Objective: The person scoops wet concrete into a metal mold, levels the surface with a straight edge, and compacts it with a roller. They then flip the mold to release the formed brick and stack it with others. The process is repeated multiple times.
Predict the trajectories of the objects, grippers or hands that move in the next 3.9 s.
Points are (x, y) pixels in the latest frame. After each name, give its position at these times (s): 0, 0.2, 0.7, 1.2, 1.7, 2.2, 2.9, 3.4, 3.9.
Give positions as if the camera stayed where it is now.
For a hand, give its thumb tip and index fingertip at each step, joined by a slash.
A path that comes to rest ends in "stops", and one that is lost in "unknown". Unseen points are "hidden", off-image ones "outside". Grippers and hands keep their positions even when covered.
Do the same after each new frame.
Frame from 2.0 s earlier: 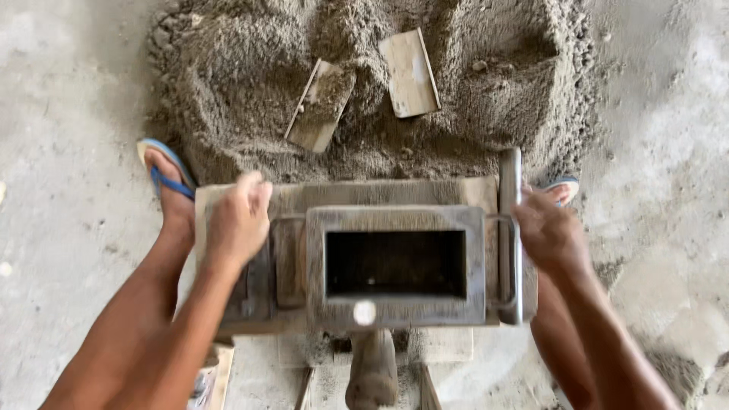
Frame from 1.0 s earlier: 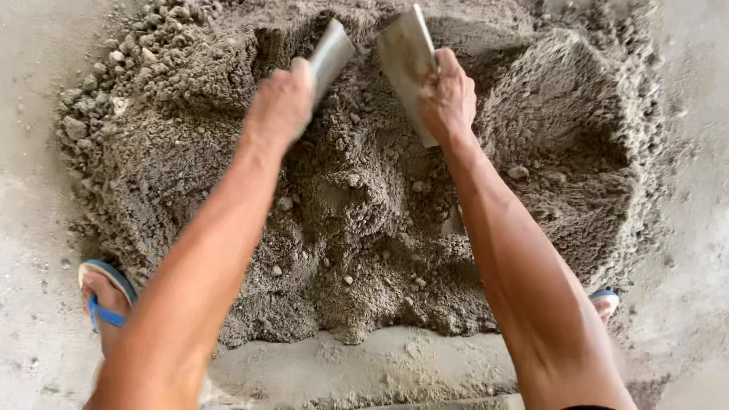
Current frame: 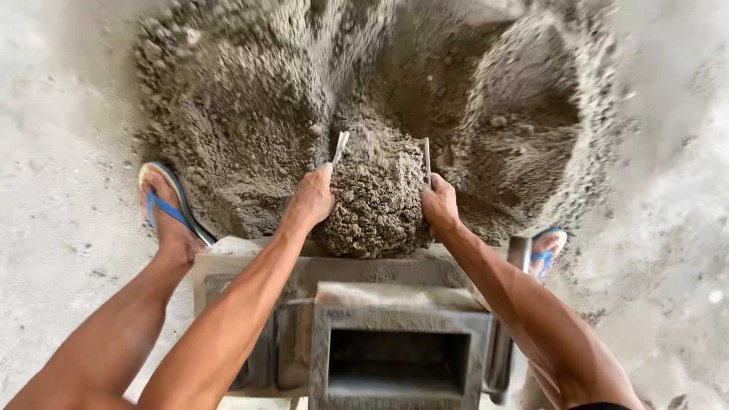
small metal scraper plate: (339, 150) (346, 150) (379, 273) (395, 308) outside (318, 236) (343, 345) (427, 388) (356, 320)
small metal scraper plate: (427, 163) (457, 170) (534, 292) (448, 376) outside (380, 263) (434, 381) outside (466, 369)
left hand: (333, 195)/(332, 177) (333, 207)/(331, 180) (348, 326)/(354, 304) (378, 331)/(371, 328) (358, 403)/(377, 390) (319, 269)/(304, 241) (344, 406)/(327, 364) (375, 406)/(395, 366) (330, 380)/(331, 339)
right hand: (425, 191)/(419, 187) (451, 209)/(442, 200) (512, 322)/(501, 313) outside/(481, 389) outside (413, 277)/(405, 262) outside/(427, 392) outside (511, 407)/(497, 398)

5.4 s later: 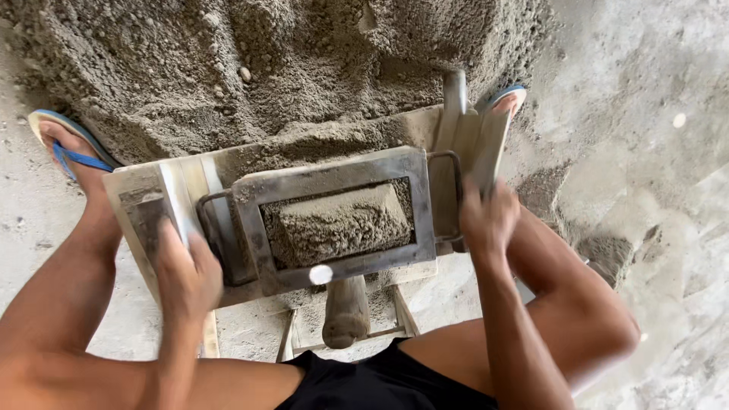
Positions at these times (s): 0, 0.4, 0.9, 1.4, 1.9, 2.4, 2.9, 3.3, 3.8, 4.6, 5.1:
small metal scraper plate: (182, 203) (310, 55) (292, 83) stops
small metal scraper plate: (484, 150) (347, 39) (371, 66) stops
steel pipe roller: (452, 142) (452, 142) (452, 142) (452, 142) (452, 142) (452, 142) (452, 142) (453, 153) (508, 153) outside (491, 352)
wooden tamper block: (208, 338) (208, 338) (208, 338) (184, 355) (170, 364) (68, 403) (250, 368) (371, 243) (364, 224) (343, 256) (340, 245)
left hand: (191, 233)/(190, 233) (286, 84)/(289, 75) (204, 186)/(200, 162) outside (192, 334)/(160, 328) (88, 390)/(64, 381) (318, 347)/(274, 289) (429, 265)/(397, 217) (409, 243)/(395, 211) (308, 278)/(286, 204) (306, 278)/(285, 200)
right hand: (473, 179)/(469, 190) (377, 52)/(375, 37) (467, 154)/(462, 156) (439, 141)/(430, 164) (85, 379)/(106, 366) outside (479, 184)/(497, 152) (445, 153)/(467, 145) (498, 154)/(492, 164) outside/(446, 365) (434, 385)/(413, 324)

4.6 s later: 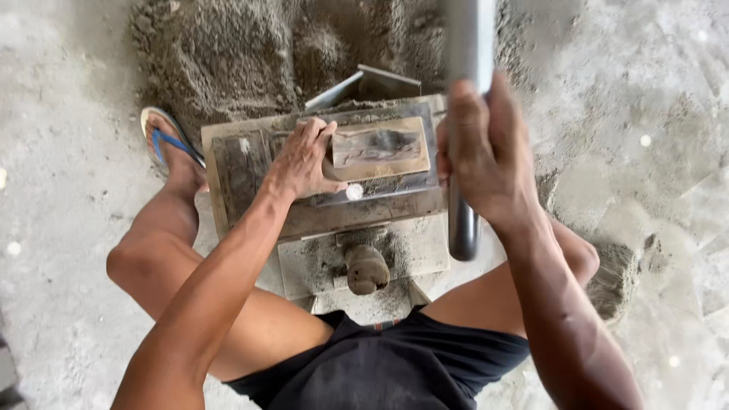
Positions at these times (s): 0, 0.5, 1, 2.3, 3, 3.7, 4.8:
steel pipe roller: (467, 102) (462, 99) (456, 106) (384, 181) (440, 143) stops
wooden tamper block: (374, 148) (370, 152) (367, 155) (374, 148) (377, 151) (91, 215) hidden
left hand: (342, 197)/(332, 135) (340, 203)/(330, 139) (345, 204)/(328, 138) (345, 200)/(330, 135) (402, 180)/(383, 143) (150, 223)/(101, 190) (378, 147)/(374, 124)
right hand: (454, 100)/(440, 116) (434, 124)/(421, 131) (435, 117)/(423, 134) (386, 172)/(379, 193) (446, 152)/(437, 144) (160, 221)/(110, 187) (412, 142)/(421, 119)

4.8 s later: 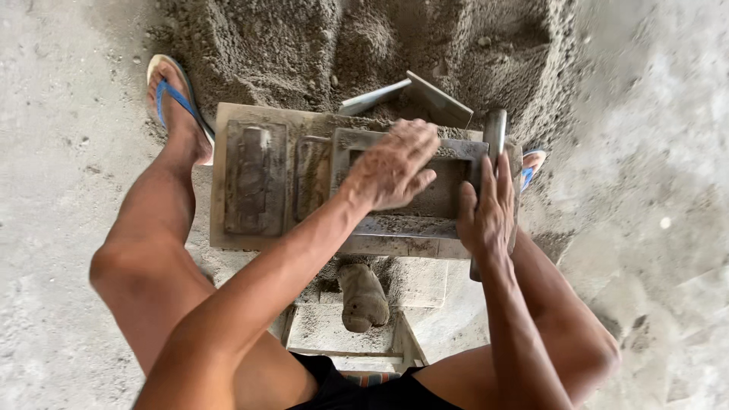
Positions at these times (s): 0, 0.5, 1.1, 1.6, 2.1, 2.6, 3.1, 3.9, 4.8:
long metal straight-edge scraper: hidden hidden (567, 339) (508, 299) (586, 335) (646, 305) (496, 236) (471, 201) (476, 206)
left hand: (435, 184)/(435, 153) (506, 210)/(507, 168) (597, 324)/(584, 313) (606, 308)/(591, 299) (640, 298)/(625, 286) (483, 184)/(491, 160) (388, 174)/(395, 143) (386, 174)/(390, 141) (373, 172)/(382, 140)
right hand: (474, 191)/(490, 166) (600, 256)/(595, 254) (549, 348)/(544, 351) (501, 296)/(490, 299) (567, 326)/(560, 337) (590, 296)/(602, 302) (477, 241)/(491, 234) (467, 214)/(516, 189) (465, 220)/(493, 218)

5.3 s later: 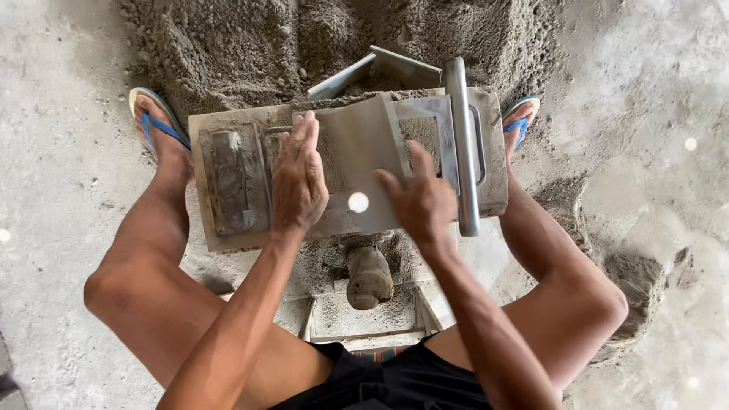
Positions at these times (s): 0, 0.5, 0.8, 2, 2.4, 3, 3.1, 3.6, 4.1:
steel pipe roller: (462, 147) (462, 147) (462, 147) (462, 147) (462, 147) (462, 147) (462, 147) (462, 147) (479, 150)
long metal straight-edge scraper: (364, 163) (462, 94) (452, 151) outside (667, 318) (620, 316) stops
dark metal press lid: (233, 180) (233, 180) (233, 180) (233, 180) (233, 180) (233, 180) (233, 180) (230, 174) (323, 155)
left hand: (312, 158)/(316, 122) (334, 147)/(336, 114) (329, 150)/(325, 118) (712, 210)/(728, 182) (668, 294)/(668, 279) (534, 190)/(533, 173) (451, 168)/(449, 155) (252, 170)/(216, 184) (341, 178)/(312, 144)
right hand: (373, 180)/(407, 151) (469, 121)/(491, 111) (442, 170)/(470, 163) (712, 270)/outside (632, 336)/(663, 324) (575, 203)/(579, 229) (508, 191)/(509, 201) (372, 192)/(368, 175) (491, 170)/(482, 177)

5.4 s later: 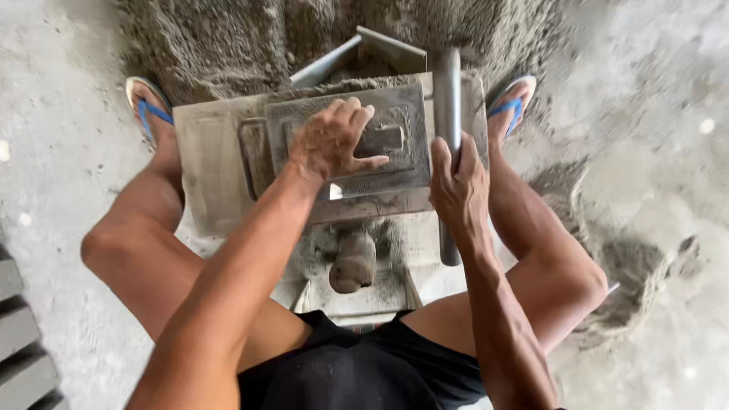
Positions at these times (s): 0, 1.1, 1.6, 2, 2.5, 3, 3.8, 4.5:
metal brick mold with handles: (349, 142) (349, 142) (349, 142) (349, 142) (349, 142) (349, 142) (348, 161) (346, 168)
steel pipe roller: (448, 154) (304, 173) (338, 192) (353, 224) (353, 209) (460, 172) (426, 103) (426, 103)
dark metal press lid: (359, 140) (333, 162) (336, 162) (340, 164) (342, 159) (350, 154) (350, 160) (346, 171)
left hand: (389, 174)/(368, 127) (325, 207)/(302, 143) (326, 205)/(304, 143) (322, 203)/(307, 143) (328, 201)/(307, 142) (246, 128)/(248, 134) (247, 140)/(255, 152) (271, 99)/(270, 116)
right hand: (438, 150)/(444, 153) (327, 159)/(335, 188) (352, 172)/(355, 192) (346, 180)/(358, 211) (355, 181)/(357, 206) (461, 155)/(466, 169) (435, 114)/(433, 117) (445, 160)/(437, 161)

